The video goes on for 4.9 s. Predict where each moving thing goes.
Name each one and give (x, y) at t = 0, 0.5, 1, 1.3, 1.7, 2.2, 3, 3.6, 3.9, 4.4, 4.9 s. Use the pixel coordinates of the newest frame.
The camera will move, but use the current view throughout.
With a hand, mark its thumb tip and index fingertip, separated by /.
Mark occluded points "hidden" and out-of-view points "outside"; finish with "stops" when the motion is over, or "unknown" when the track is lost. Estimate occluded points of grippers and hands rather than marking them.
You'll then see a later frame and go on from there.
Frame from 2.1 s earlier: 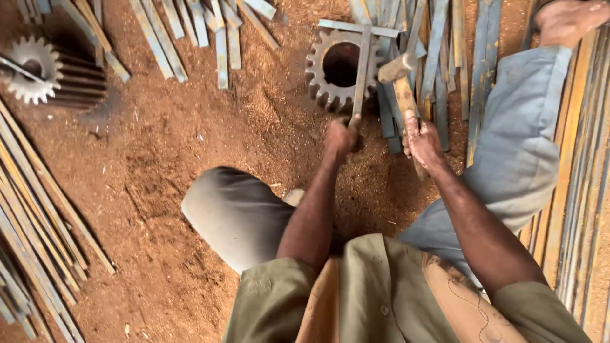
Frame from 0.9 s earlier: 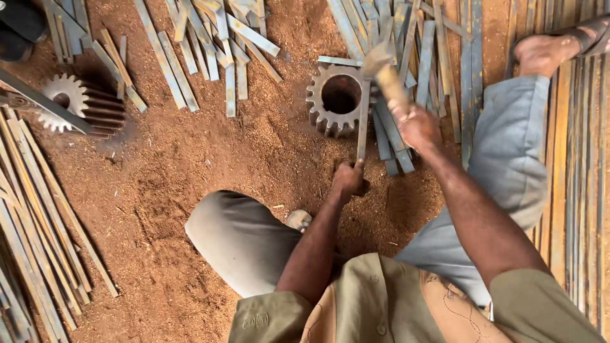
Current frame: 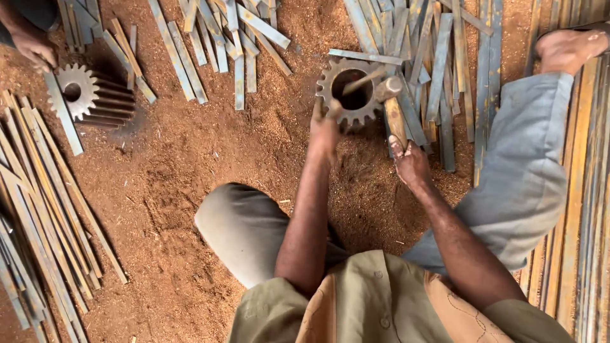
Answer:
hammer with wooden handle: (394, 114) (397, 110) (461, 72) (409, 79) (447, 58) (401, 107) (402, 112) (400, 116) (398, 117) (427, 110) (542, 82)
narrow rusty metal strip: (360, 83) (366, 92) (373, 90) (372, 92) (371, 106) (368, 89) (376, 92) (375, 96) (363, 96) (370, 100) (365, 104)
left hand: (340, 108)/(323, 93) (361, 134)/(361, 138) (369, 126)/(371, 146) (369, 130)/(368, 151) (366, 143)/(366, 165) (361, 128)/(357, 142) (366, 86)/(384, 89) (342, 73)/(382, 86) (358, 128)/(350, 139) (369, 143)/(362, 152) (364, 154)/(358, 127)
right hand: (401, 147)/(399, 146) (403, 145)/(404, 141) (451, 99)/(431, 101) (418, 104)/(416, 109) (434, 75)/(424, 87) (399, 134)/(411, 144) (403, 152)/(406, 145) (401, 152)/(404, 141) (405, 162)/(403, 176) (434, 164)/(425, 172) (564, 118)/(497, 75)

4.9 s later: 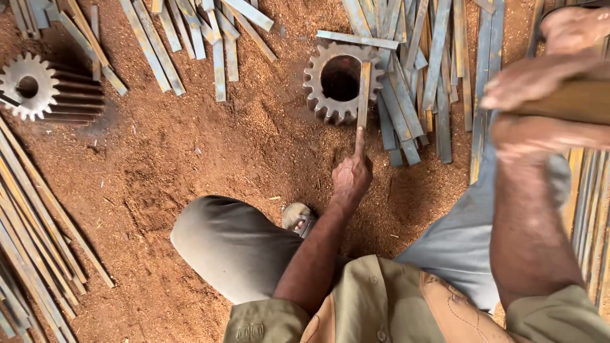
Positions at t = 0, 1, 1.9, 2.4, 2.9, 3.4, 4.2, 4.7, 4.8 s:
hammer with wooden handle: (577, 101) (406, 76) (408, 92) (403, 108) (402, 108) (406, 109) (400, 98) (447, 89) (400, 90)
narrow rusty metal strip: (363, 103) (364, 100) (365, 96) (363, 95) (375, 86) (374, 83) (371, 57) (370, 62) (369, 62)
left hand: (362, 157)/(355, 129) (358, 165)/(352, 154) (356, 165)/(350, 138) (363, 117)/(370, 119) (360, 92)/(380, 94) (359, 90)/(379, 90) (361, 131)/(357, 101) stops
right hand: (601, 145)/(521, 88) (422, 126)/(421, 126) (422, 139)/(420, 164) (420, 159)/(412, 163) (410, 148)/(413, 167) (412, 151)/(411, 168) (410, 148)/(405, 161) (451, 136)/(439, 129) (447, 131)/(431, 135)

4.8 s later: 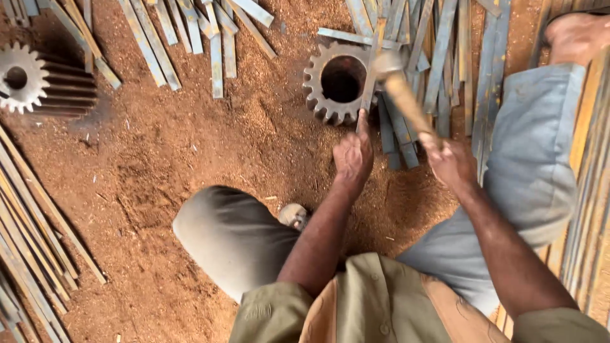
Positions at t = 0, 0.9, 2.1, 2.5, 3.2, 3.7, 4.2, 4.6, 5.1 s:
hammer with wooden handle: (403, 98) (412, 116) (458, 99) (419, 90) (400, 121) (399, 127) (404, 130) (403, 128) (399, 120)
narrow rusty metal strip: (373, 69) (370, 86) (383, 74) (377, 76) (369, 97) (377, 86) (378, 93) (373, 92) (363, 77)
left hand: (360, 140)/(358, 110) (355, 139)/(350, 128) (357, 137)/(360, 110) (359, 138)/(354, 105) (365, 146)/(367, 150) (375, 109)/(381, 113) (349, 71)/(383, 93) (338, 68)/(379, 93) (357, 140)/(359, 106)
right hand: (451, 142)/(435, 145) (403, 168)/(414, 166) (438, 151)/(454, 142) (432, 148)/(449, 122) (411, 167)/(426, 146) (406, 169)/(411, 156) (395, 157)/(406, 145) (398, 161)/(405, 148) (396, 165)/(399, 164)

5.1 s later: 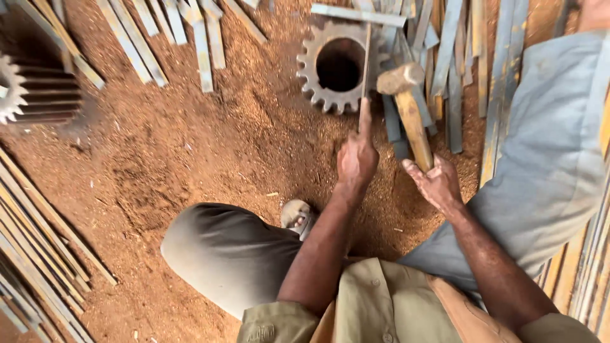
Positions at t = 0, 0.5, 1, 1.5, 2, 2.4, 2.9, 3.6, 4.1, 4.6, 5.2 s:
hammer with wooden handle: (410, 114) (486, 55) (447, 14) (415, 77) (444, 75) (400, 67) (390, 101) (375, 123) (370, 119) (384, 142) (402, 166)
narrow rusty metal strip: (366, 69) (368, 78) (370, 80) (367, 77) (362, 84) (362, 82) (340, 67) outside (463, 8) stops
left hand: (362, 141)/(363, 103) (363, 147)/(366, 111) (363, 151)/(366, 115) (363, 149)/(357, 114) (357, 147)/(354, 121) (355, 148)/(353, 119) (341, 119)/(344, 122) (456, 10)/outside (228, 75)/(204, 69) (233, 54)/(225, 69) (250, 5)/(213, 3)
right hand: (408, 166)/(411, 163) (490, 99)/(464, 102) (453, 86)/(444, 94) (425, 132)/(419, 144) (441, 132)/(436, 130) (427, 102)/(425, 109) (402, 138)/(406, 145) (390, 152)/(391, 159) (386, 159)/(386, 156) (390, 177)/(396, 174) (396, 183)/(398, 176)

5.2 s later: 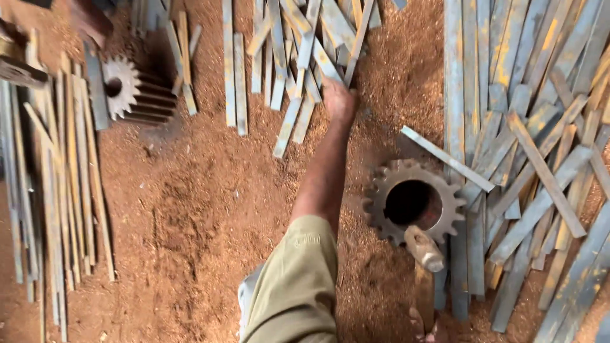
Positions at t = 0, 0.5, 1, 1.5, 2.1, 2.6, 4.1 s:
hammer with wooden handle: (424, 276) (413, 223) (418, 226) (466, 240) (464, 199) (475, 195) (461, 218)
wide blue-grey metal strip: (326, 63) (354, 123) (389, 151) (407, 148) (412, 159) (417, 163) (420, 185)
left hand: (351, 92)/(326, 81) (350, 148)/(356, 145) (409, 156)/(405, 151) (423, 154)/(423, 158) (423, 176)/(425, 173) (421, 177)/(423, 170) (410, 206)/(406, 209)
right hand: (412, 290)/(417, 285) (406, 260)/(412, 268) (405, 243)/(426, 235) (436, 252)/(444, 252) (442, 229)/(454, 207) (454, 230)/(473, 200) (443, 239)/(454, 233)

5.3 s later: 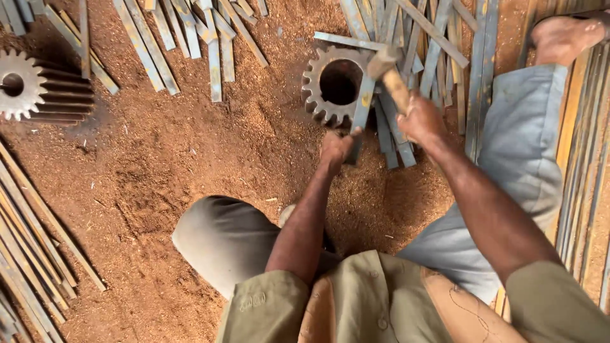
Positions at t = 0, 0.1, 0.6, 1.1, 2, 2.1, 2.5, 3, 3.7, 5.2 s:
hammer with wooden handle: (396, 88) (404, 86) (409, 67) (404, 104) (395, 106) (395, 105) (391, 105) (463, 96) (457, 69) (390, 126)
wide blue-grey metal strip: (361, 111) (360, 117) (359, 106) (358, 104) (370, 75) (370, 75) (360, 90) (366, 90) (362, 95) (355, 108)
left hand: (358, 129)/(351, 143) (359, 129)/(350, 143) (355, 126)/(345, 136) (352, 124)/(350, 136) (344, 70)/(372, 95) (344, 70)/(373, 94) (362, 113)/(358, 116) (359, 120)/(353, 138) (356, 123)/(353, 143) (347, 130)/(345, 142)
right hand: (403, 107)/(416, 86) (403, 115)/(419, 92) (404, 112)/(415, 88) (396, 131)/(413, 113) (394, 135)/(402, 117) (394, 135)/(403, 117) (391, 151)/(395, 140) (452, 170)/(441, 164) (459, 149)/(430, 157) (403, 168)/(403, 184)

